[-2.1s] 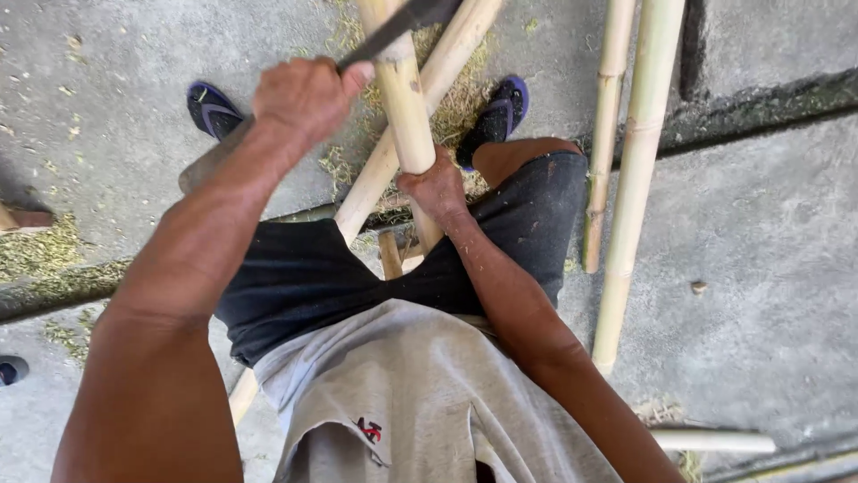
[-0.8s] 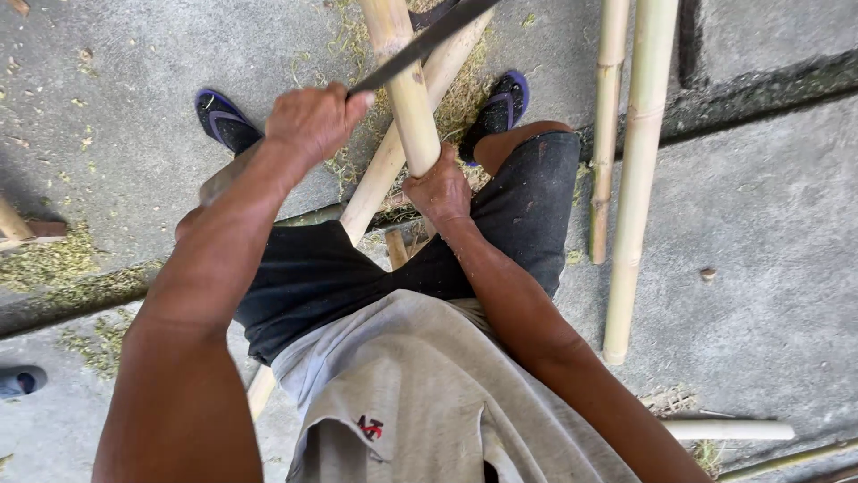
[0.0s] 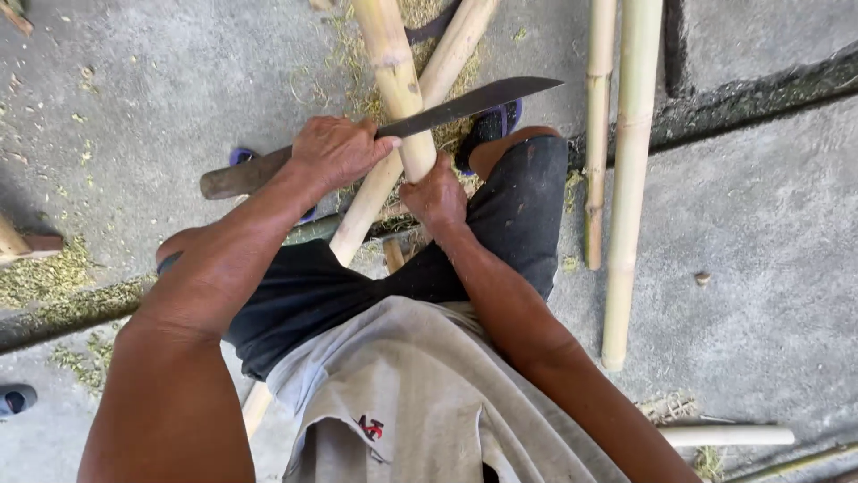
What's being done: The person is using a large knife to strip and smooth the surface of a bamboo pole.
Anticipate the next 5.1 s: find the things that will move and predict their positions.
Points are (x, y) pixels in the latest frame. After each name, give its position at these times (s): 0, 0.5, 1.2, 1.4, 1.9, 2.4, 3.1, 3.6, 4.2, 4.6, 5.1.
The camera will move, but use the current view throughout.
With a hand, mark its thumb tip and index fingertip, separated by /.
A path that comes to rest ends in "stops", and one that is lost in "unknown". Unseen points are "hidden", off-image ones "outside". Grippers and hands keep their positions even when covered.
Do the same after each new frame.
machete with wooden handle: (382, 131) (352, 178) (351, 284) (353, 277) (349, 285) (349, 282) (354, 287) (352, 288) (351, 288) (348, 283) (347, 280)
thick scraped bamboo pole: (406, 114) (410, 115) (397, 151) stops
left hand: (390, 131)/(360, 140) (354, 206)/(349, 219) (352, 328)/(344, 269) (355, 326)/(348, 268) (351, 331)/(346, 268) (350, 325)/(345, 262) stops
right hand: (409, 188)/(440, 153) (384, 148)/(407, 114) (368, 162)/(361, 154) (365, 155)/(360, 157) (369, 158)/(362, 154) (369, 154)/(361, 149) (372, 156)/(366, 145) (370, 160)/(362, 158) stops

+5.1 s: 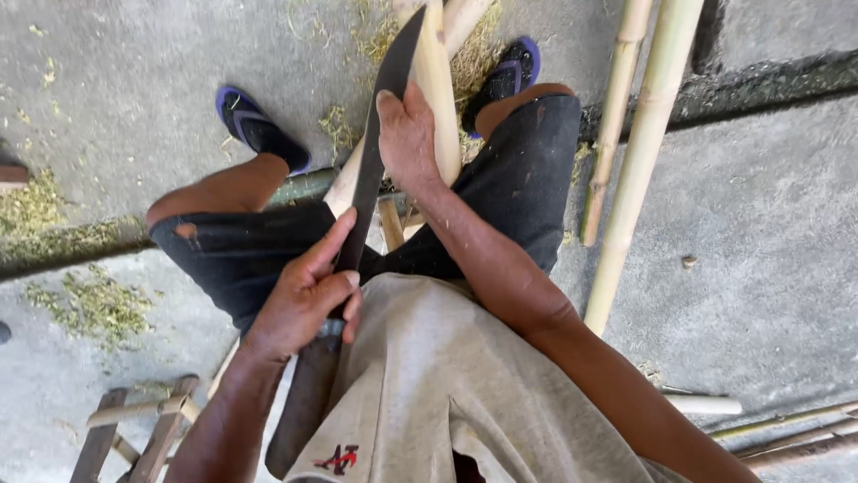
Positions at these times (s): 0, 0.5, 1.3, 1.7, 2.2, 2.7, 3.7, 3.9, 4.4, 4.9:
machete with wooden handle: (354, 239) (357, 234) (356, 250) (360, 211) (405, 172) (440, 121) (410, 34) (387, 26) (423, 89) (391, 18)
thick scraped bamboo pole: (437, 99) (437, 99) (437, 99) (437, 99) (437, 99) (437, 99) (450, 76) (449, 79) (447, 66) (449, 83)
left hand: (357, 286)/(356, 219) (358, 283)/(356, 214) (358, 289)/(355, 219) (362, 275)/(333, 222) (380, 236)/(345, 193) (396, 185)/(366, 154) (419, 62)/(361, 80) (410, 62)/(351, 73) (420, 90)/(365, 98) (413, 34)/(346, 50)
right hand: (386, 100)/(381, 103) (387, 92)/(379, 97) (384, 108)/(380, 91) (403, 99)/(395, 97) (483, 30)/(470, 30) (514, 39)/(504, 41) (435, 123)/(465, 89) stops

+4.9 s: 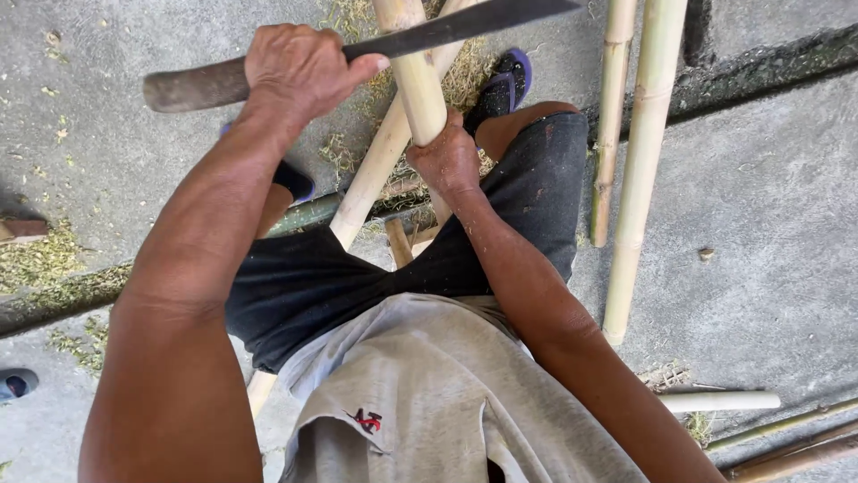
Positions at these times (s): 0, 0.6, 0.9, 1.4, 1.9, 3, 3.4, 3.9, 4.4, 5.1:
machete with wooden handle: (365, 51) (405, 112) (396, 86) (380, 42) (399, 25) (378, 81) (377, 94) (387, 99) (409, 103) (416, 29)
thick scraped bamboo pole: (422, 107) (419, 91) (419, 104) (420, 97) (419, 87) (404, 20) (409, 29) (415, 44) (422, 53) (426, 64)
left hand: (386, 64)/(325, 84) (409, 127)/(357, 140) outside/(258, 18) (378, 67)/(343, 87) (392, 74)/(353, 77) (394, 94)/(344, 121) (373, 98)/(337, 127) (381, 111)/(345, 124) (393, 126)/(364, 138) (387, 62)/(375, 89)

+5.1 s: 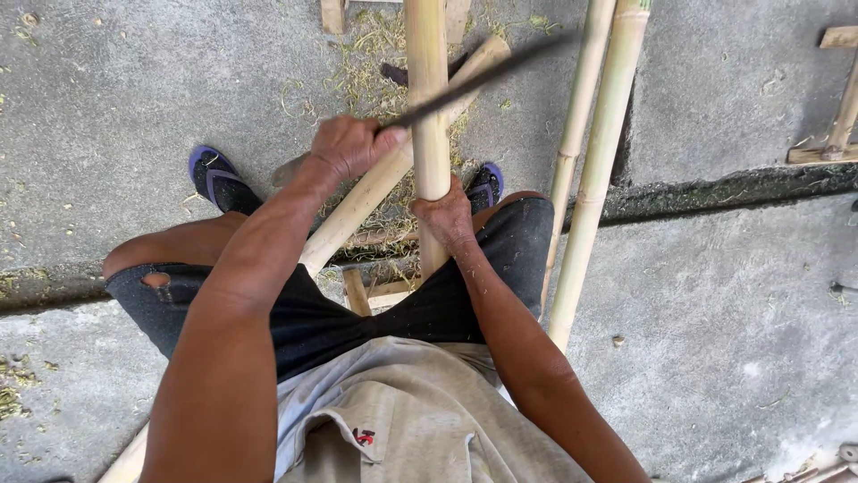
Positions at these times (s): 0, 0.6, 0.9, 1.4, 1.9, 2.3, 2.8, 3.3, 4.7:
machete with wooden handle: (422, 110) (438, 159) (376, 100) (282, 155) (383, 149) (400, 165) (409, 140) (415, 127) (420, 101)
thick scraped bamboo pole: (429, 137) (429, 132) (428, 133) (435, 139) (418, 158) (431, 168) stops
left hand: (397, 129)/(375, 148) (404, 185)/(380, 186) (371, 132)/(368, 165) (320, 206)/(331, 204) (372, 184)/(356, 182) (369, 175)/(357, 180) (361, 149)/(362, 152) (374, 161)/(365, 161) (364, 125)/(366, 129)
right hand: (414, 202)/(440, 179) (417, 204)/(439, 179) (411, 179)/(454, 134) (409, 68)/(435, 51) (400, 188)/(432, 165) (488, 125)/(477, 137) (489, 112)/(471, 123) (497, 108)/(485, 113) (490, 64)/(476, 74)

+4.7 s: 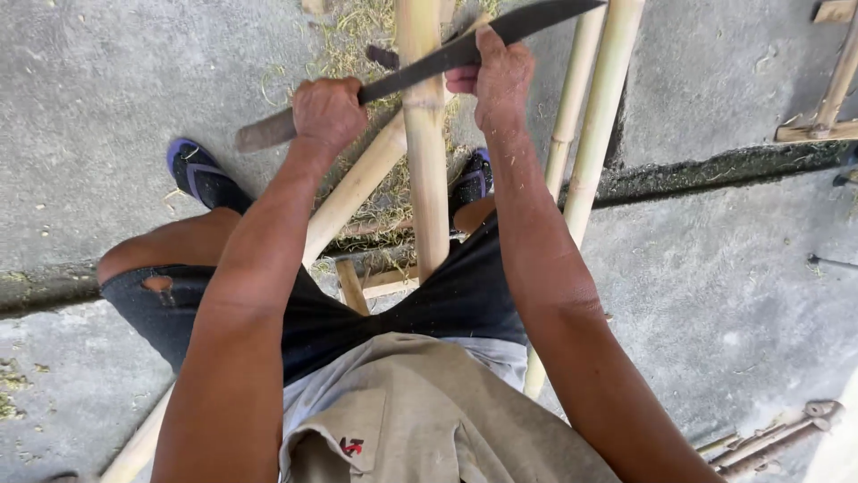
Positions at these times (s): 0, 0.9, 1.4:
machete with wooden handle: (413, 72) (370, 144) (366, 147)
left hand: (354, 99)/(357, 104) (355, 156)/(344, 152) (357, 153)/(345, 159)
right hand: (486, 31)/(472, 42) (464, 97)/(446, 105) (457, 102)/(442, 109)

